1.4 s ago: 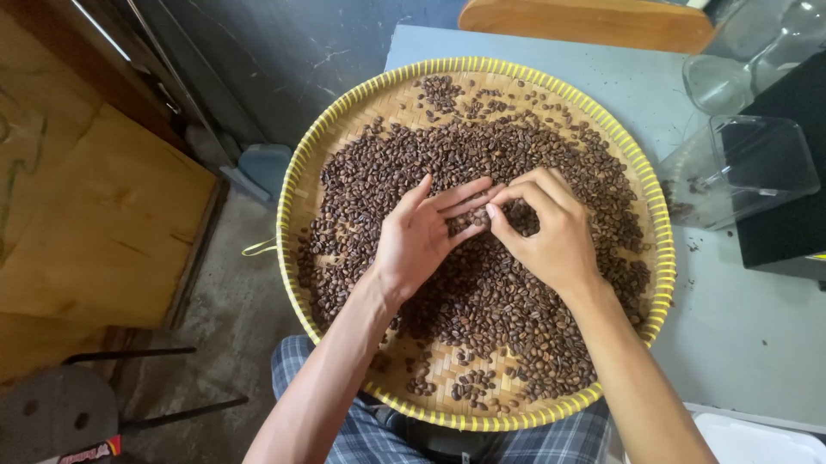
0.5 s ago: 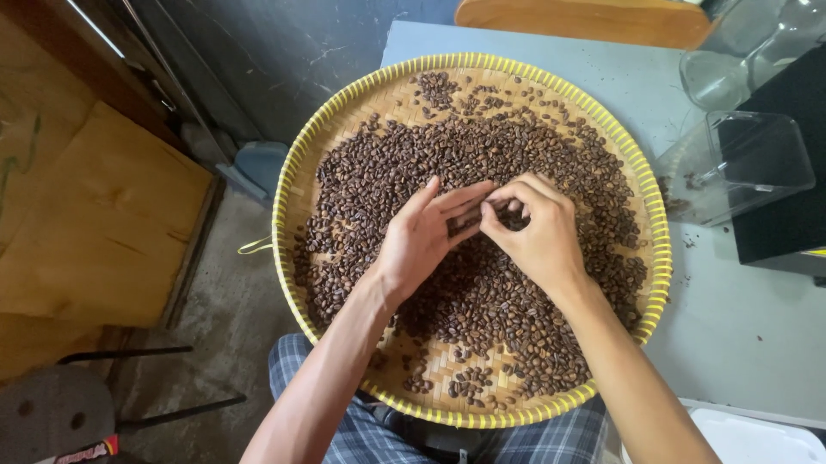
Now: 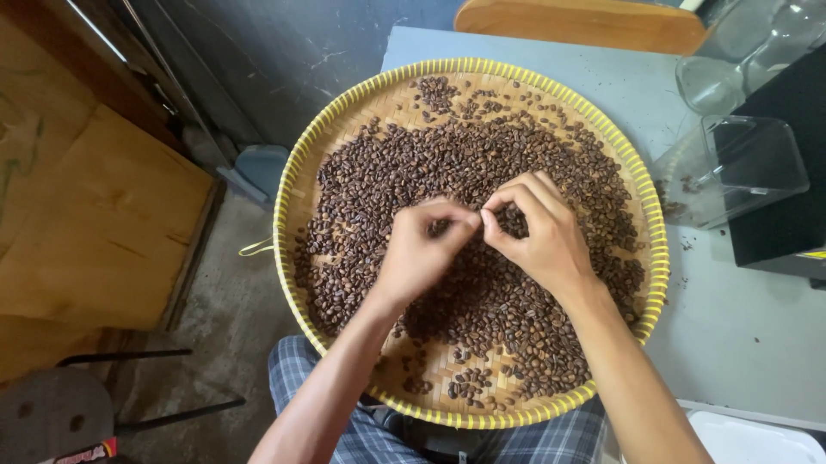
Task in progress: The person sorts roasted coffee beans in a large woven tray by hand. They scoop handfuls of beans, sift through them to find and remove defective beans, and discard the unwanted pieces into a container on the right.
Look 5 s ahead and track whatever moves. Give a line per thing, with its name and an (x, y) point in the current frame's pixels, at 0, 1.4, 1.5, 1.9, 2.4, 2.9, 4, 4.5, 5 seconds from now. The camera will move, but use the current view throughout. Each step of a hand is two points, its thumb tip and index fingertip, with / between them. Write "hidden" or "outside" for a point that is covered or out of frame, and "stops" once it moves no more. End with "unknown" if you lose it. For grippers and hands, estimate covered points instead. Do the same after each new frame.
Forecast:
left hand: (479, 223)/(482, 224) (471, 212)/(475, 203) (473, 214)/(478, 206) (475, 214)/(479, 209) (502, 227)/(513, 227) (516, 271)/(518, 259) (416, 206)/(425, 199) (462, 265)/(464, 223) (434, 220)/(438, 209)
right hand: (485, 211)/(490, 211) (481, 221)/(495, 221) (483, 219)/(492, 220) (484, 217)/(484, 216) (559, 179)/(568, 170) (809, 156)/(808, 149) (426, 306)/(435, 299) (495, 247)/(499, 210) (471, 260)/(451, 243)

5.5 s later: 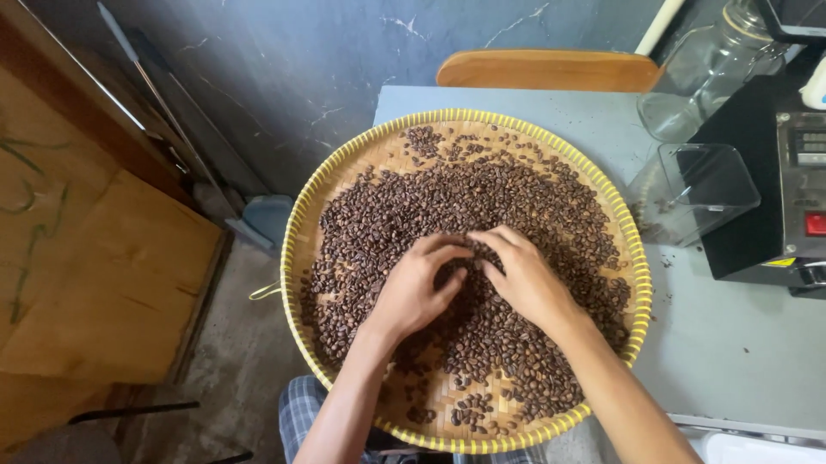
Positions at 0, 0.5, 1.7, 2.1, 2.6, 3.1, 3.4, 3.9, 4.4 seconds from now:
handful of roasted coffee beans: hidden hidden hidden hidden (482, 265) (507, 233) (507, 232) (487, 246) (486, 249)
left hand: (464, 279)/(472, 260) (435, 266)/(443, 246) (445, 271)/(442, 247) (468, 288)/(473, 274) (458, 272)/(455, 256) (458, 267)/(459, 262) (463, 259)/(471, 253) (477, 261)/(472, 247) (473, 257)/(469, 255)
right hand: (486, 269)/(472, 243) (468, 285)/(451, 270) (468, 270)/(457, 258) (476, 260)/(473, 230) (481, 275)/(463, 256) (541, 196)/(488, 195) (550, 193)/(488, 191) (532, 202)/(462, 210) (528, 203)/(460, 209)

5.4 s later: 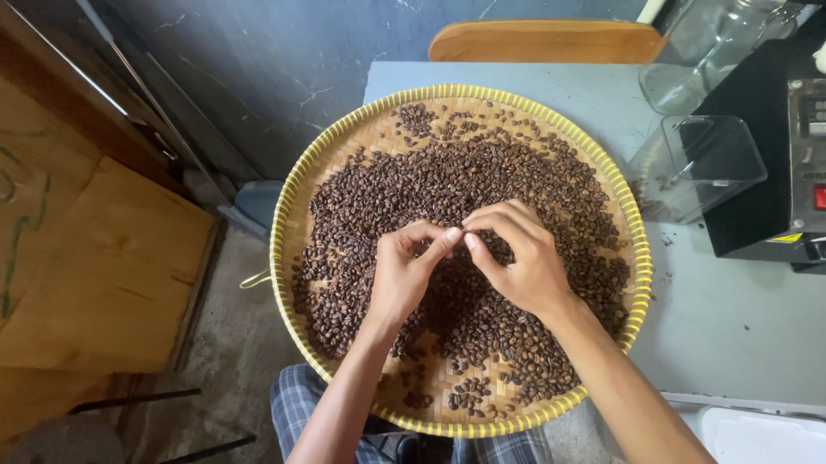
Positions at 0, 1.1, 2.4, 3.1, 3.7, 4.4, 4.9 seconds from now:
left hand: (463, 232)/(462, 243) (453, 226)/(458, 221) (518, 309)/(522, 264) (502, 291)/(511, 267) (419, 245)/(432, 227) (471, 281)/(464, 218) (417, 246)/(408, 227)
right hand: (466, 236)/(462, 233) (468, 228)/(468, 227) (724, 150)/(723, 148) (596, 185)/(590, 173) (437, 285)/(441, 260) (497, 219)/(483, 214) (453, 261)/(441, 249)

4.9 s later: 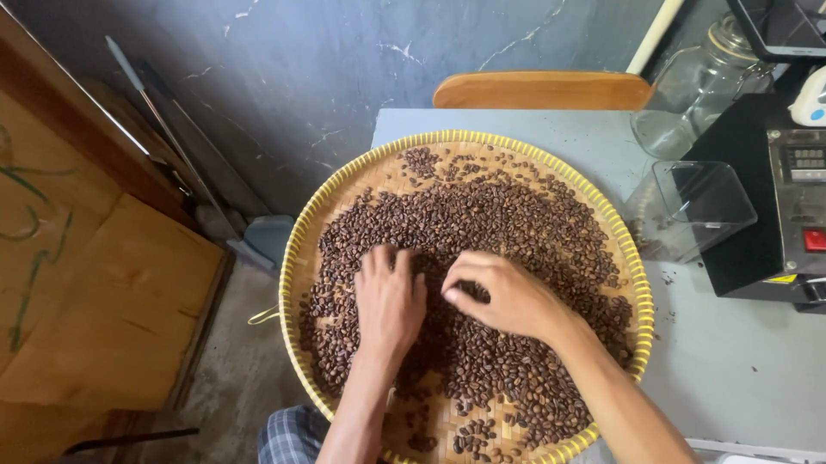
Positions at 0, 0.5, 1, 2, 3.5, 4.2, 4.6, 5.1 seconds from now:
left hand: (420, 282)/(411, 264) (409, 261)/(398, 252) (479, 316)/(468, 257) (428, 285)/(428, 276) (439, 290)/(436, 283) (443, 287)/(442, 278) (448, 292)/(447, 287) (460, 286)/(469, 258)
right hand: (454, 298)/(442, 286) (442, 342)/(441, 331) (485, 271)/(473, 259) (457, 313)/(446, 292) (463, 294)/(451, 278) (475, 297)/(452, 278) (493, 232)/(462, 229) (516, 213)/(461, 216)

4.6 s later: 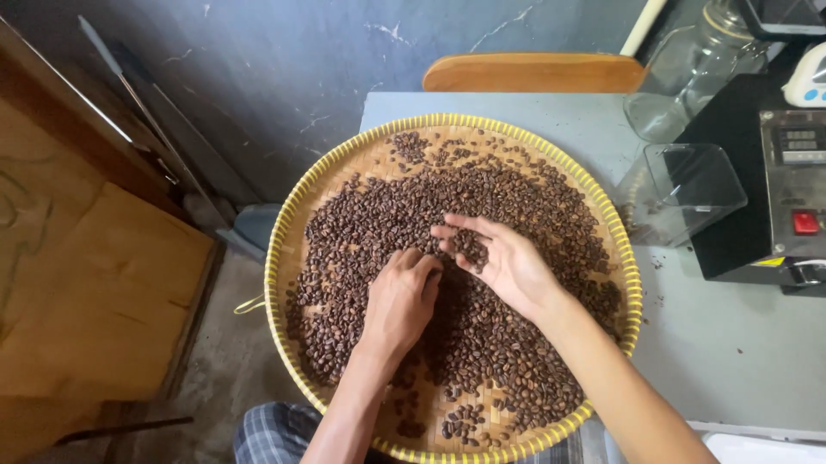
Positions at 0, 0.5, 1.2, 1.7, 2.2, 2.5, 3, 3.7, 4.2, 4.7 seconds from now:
left hand: (435, 281)/(435, 276) (446, 275)/(455, 247) (452, 295)/(467, 256) (469, 314)/(487, 280) (408, 275)/(417, 226) (423, 284)/(434, 264) (473, 332)/(473, 312) (425, 276)/(448, 260) (433, 263)/(444, 255) (442, 273)/(447, 268)
right hand: (480, 219)/(448, 217) (502, 199)/(447, 204) (503, 200)/(441, 207) (516, 193)/(446, 199) (447, 241)/(437, 226) (445, 298)/(445, 260) (462, 256)/(456, 244) (455, 264)/(446, 252) (472, 221)/(440, 232) (489, 208)/(435, 229)

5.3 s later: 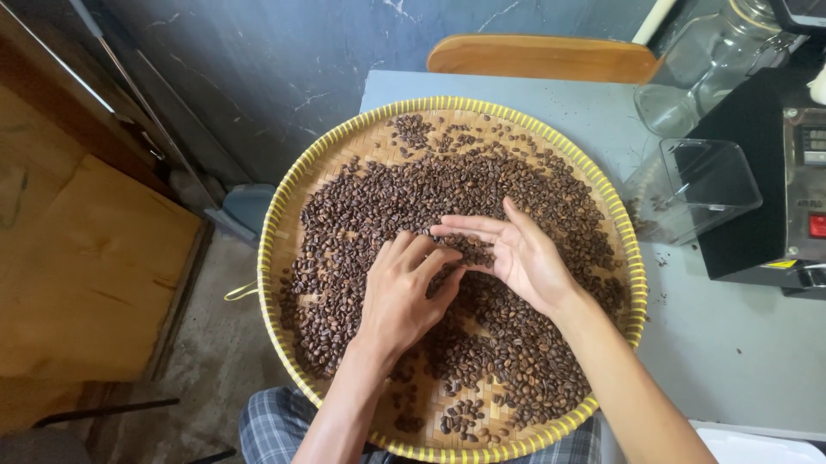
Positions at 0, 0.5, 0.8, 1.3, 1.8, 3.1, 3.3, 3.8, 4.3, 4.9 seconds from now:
left hand: (458, 273)/(458, 263) (464, 270)/(458, 250) (461, 267)/(458, 263) (442, 249)/(445, 246) (448, 254)/(448, 249) (512, 337)/(520, 292) (518, 332)/(526, 298) (504, 320)/(518, 301) (459, 279)/(463, 266) (417, 260)/(418, 255)
right hand: (511, 199)/(445, 219) (509, 199)/(439, 224) (504, 203)/(437, 230) (460, 242)/(442, 237) (449, 244)/(444, 256) (655, 199)/(650, 196) (739, 179)/(728, 168) (686, 184)/(675, 171) (502, 299)/(511, 261) (436, 297)/(435, 264)

